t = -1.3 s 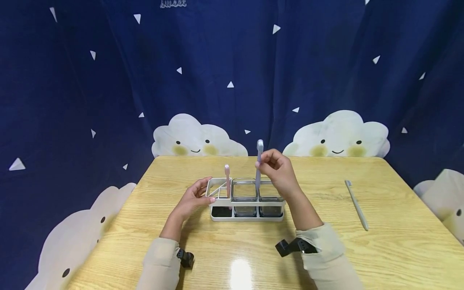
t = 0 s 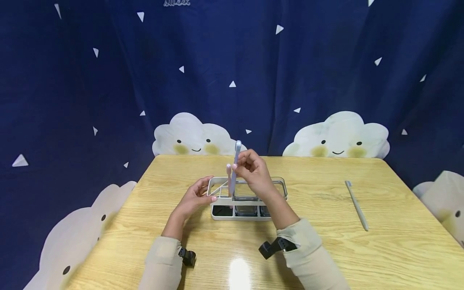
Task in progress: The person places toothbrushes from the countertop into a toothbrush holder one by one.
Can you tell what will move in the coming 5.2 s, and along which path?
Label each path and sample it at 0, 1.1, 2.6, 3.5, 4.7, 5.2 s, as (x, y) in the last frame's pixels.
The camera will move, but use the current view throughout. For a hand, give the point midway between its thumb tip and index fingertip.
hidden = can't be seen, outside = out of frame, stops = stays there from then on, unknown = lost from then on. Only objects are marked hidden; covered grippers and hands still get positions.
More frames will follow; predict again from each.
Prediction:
lavender toothbrush: (234, 168) (232, 180) (230, 191) stops
right hand: (237, 164) (235, 177) (233, 189) (238, 189) (259, 190) (274, 187)

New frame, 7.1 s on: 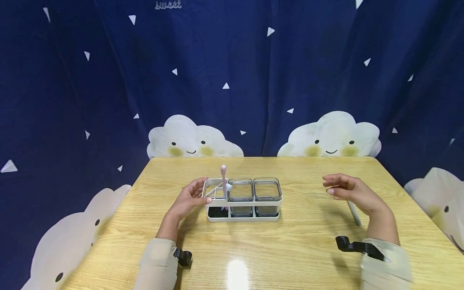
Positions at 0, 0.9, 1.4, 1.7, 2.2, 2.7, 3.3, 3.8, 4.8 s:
right hand: (328, 184) (346, 188) (351, 190) (353, 189) (353, 188) (352, 187) (349, 193) (348, 195) (348, 197)

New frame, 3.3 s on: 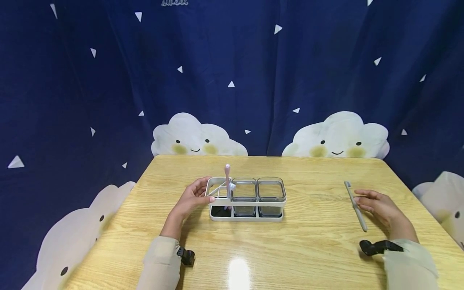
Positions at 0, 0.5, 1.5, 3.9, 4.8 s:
gray toothbrush: (355, 206) (355, 206) (356, 205) (360, 199) (357, 191)
right hand: (355, 195) (354, 197) (353, 199) (358, 192) (356, 183)

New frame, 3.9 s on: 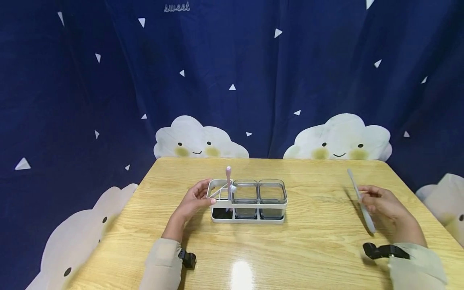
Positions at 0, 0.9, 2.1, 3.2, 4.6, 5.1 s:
gray toothbrush: (361, 201) (358, 193) (340, 183) (314, 170) (283, 163) (273, 163)
right hand: (360, 194) (357, 185) (340, 176) (316, 166) (287, 162) (277, 162)

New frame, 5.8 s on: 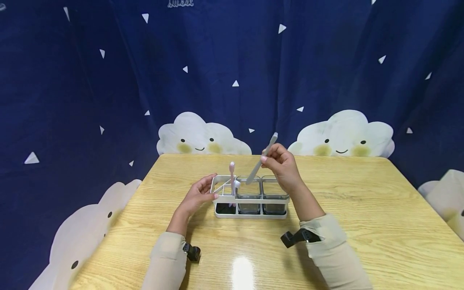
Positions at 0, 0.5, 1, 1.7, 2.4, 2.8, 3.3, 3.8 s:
gray toothbrush: (262, 159) (252, 161) (247, 163) (237, 171) (232, 178) (229, 183) (226, 185) hidden
right hand: (266, 157) (256, 158) (248, 162) (240, 169) (234, 176) (230, 179) (229, 182) unknown

